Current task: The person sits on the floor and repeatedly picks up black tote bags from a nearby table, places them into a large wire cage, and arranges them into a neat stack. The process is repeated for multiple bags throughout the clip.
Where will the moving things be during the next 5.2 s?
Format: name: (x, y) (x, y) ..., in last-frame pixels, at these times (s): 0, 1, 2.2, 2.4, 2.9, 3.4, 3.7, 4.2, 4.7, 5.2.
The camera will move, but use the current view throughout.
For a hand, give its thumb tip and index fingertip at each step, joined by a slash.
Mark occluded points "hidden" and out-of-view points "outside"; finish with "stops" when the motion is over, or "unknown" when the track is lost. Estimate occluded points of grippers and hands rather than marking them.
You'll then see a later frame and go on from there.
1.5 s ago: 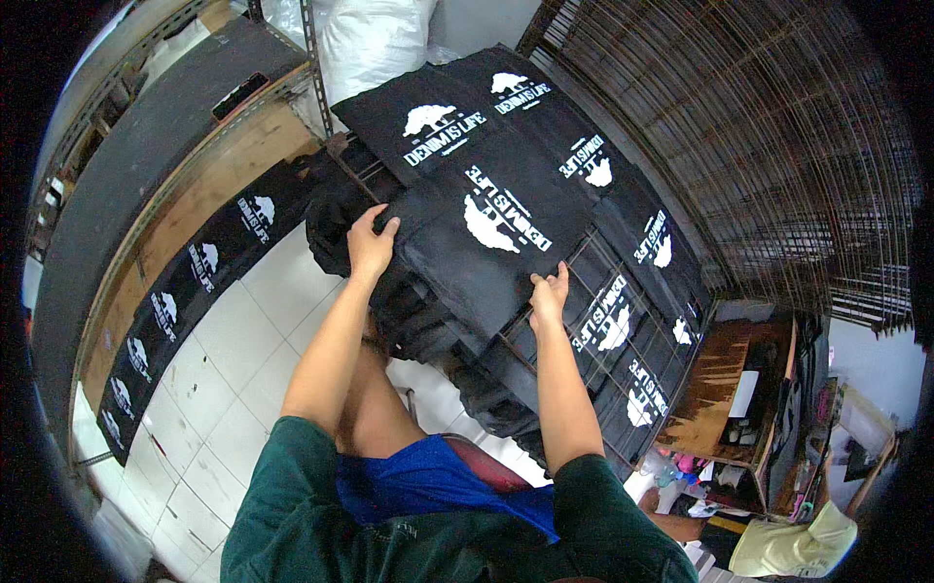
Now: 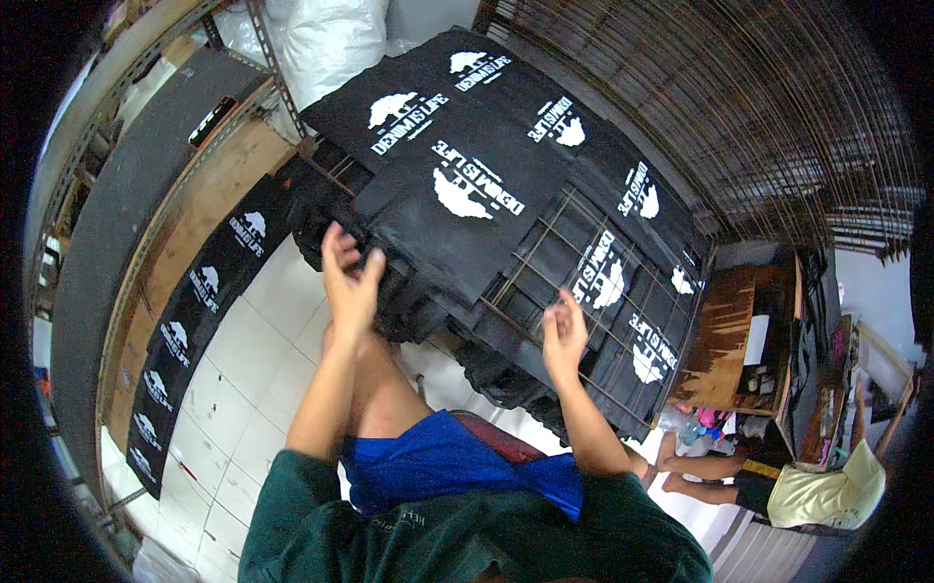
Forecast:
black tote bag with white logo: hidden hidden hidden hidden hidden hidden hidden hidden (831, 388) (809, 397)
left hand: (379, 255)/(339, 227) (540, 502)/(551, 471) (525, 457)/(518, 444) (525, 458)/(519, 444) (522, 457)/(517, 442) (515, 448)/(512, 436) (507, 445)/(504, 432) (504, 439)/(499, 431) (501, 437)/(494, 428) (643, 475)/(641, 463)
right hand: (547, 312)/(561, 292) (518, 437)/(519, 416) (520, 429)/(520, 410) (521, 430)/(521, 411) (524, 435)/(526, 416) (717, 450)/(727, 427) (792, 452)/(792, 437) (822, 451)/(808, 437) (821, 416)/(812, 409) (838, 434)/(841, 430)

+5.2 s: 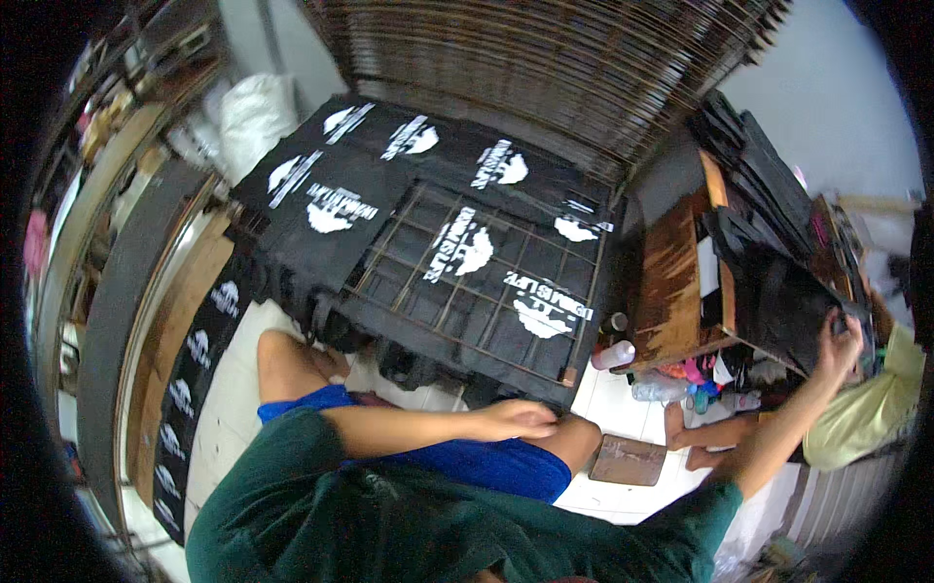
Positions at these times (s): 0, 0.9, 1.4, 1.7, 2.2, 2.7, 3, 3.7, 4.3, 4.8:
black tote bag with white logo: (788, 291) (416, 245) (437, 266) (429, 264) (428, 263) (420, 267) stops
left hand: (545, 432)/(552, 421) (330, 269)/(342, 255) (370, 285)/(365, 272) (363, 287)/(356, 267) (355, 288)/(353, 275) (350, 290)/(340, 270) (420, 428)/(423, 401) (430, 423)/(420, 417) (430, 397)/(420, 397) (439, 327)/(439, 347)
right hand: (849, 318)/(851, 312) (508, 294)/(526, 251) (489, 323)/(504, 299) (482, 322)/(500, 302) (479, 318)/(499, 301) (481, 324)/(495, 308) (503, 356)/(514, 345) (525, 373)/(531, 371) (654, 380)/(662, 374) (832, 372)/(808, 357)

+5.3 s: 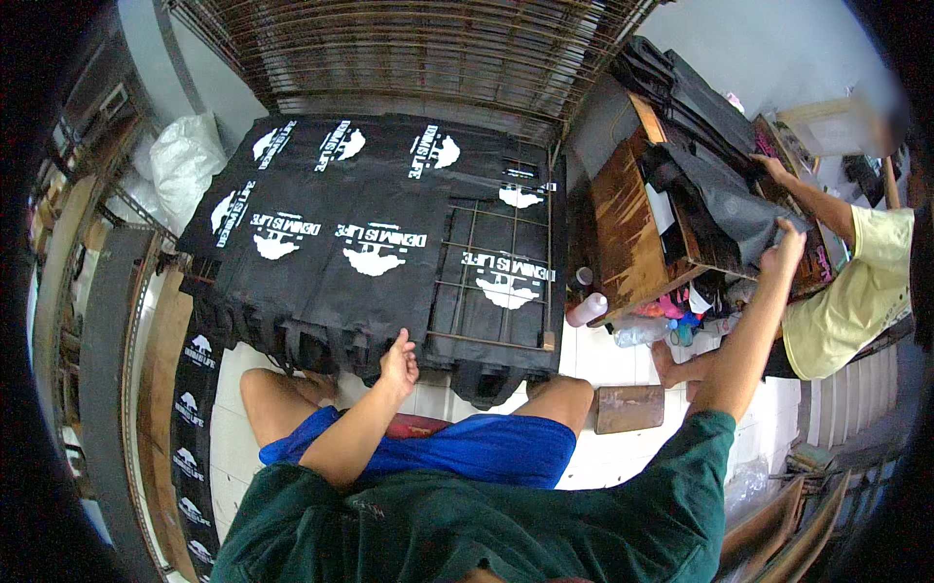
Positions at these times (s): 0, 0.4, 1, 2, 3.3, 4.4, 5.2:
black tote bag with white logo: (741, 211) (697, 299) (533, 187) (518, 191) stops
left hand: (403, 328)/(409, 347) (524, 356)/(600, 385) (469, 299)/(505, 280) (517, 277)/(500, 262) (445, 434)/(444, 437) (452, 433)/(446, 432) (444, 435)/(440, 432)
right hand: (780, 217)/(792, 210) (746, 201)/(744, 121) (614, 203)/(624, 164) (567, 208)/(580, 193) (456, 417)/(451, 402) (465, 396)/(467, 380) (514, 386)/(517, 361)

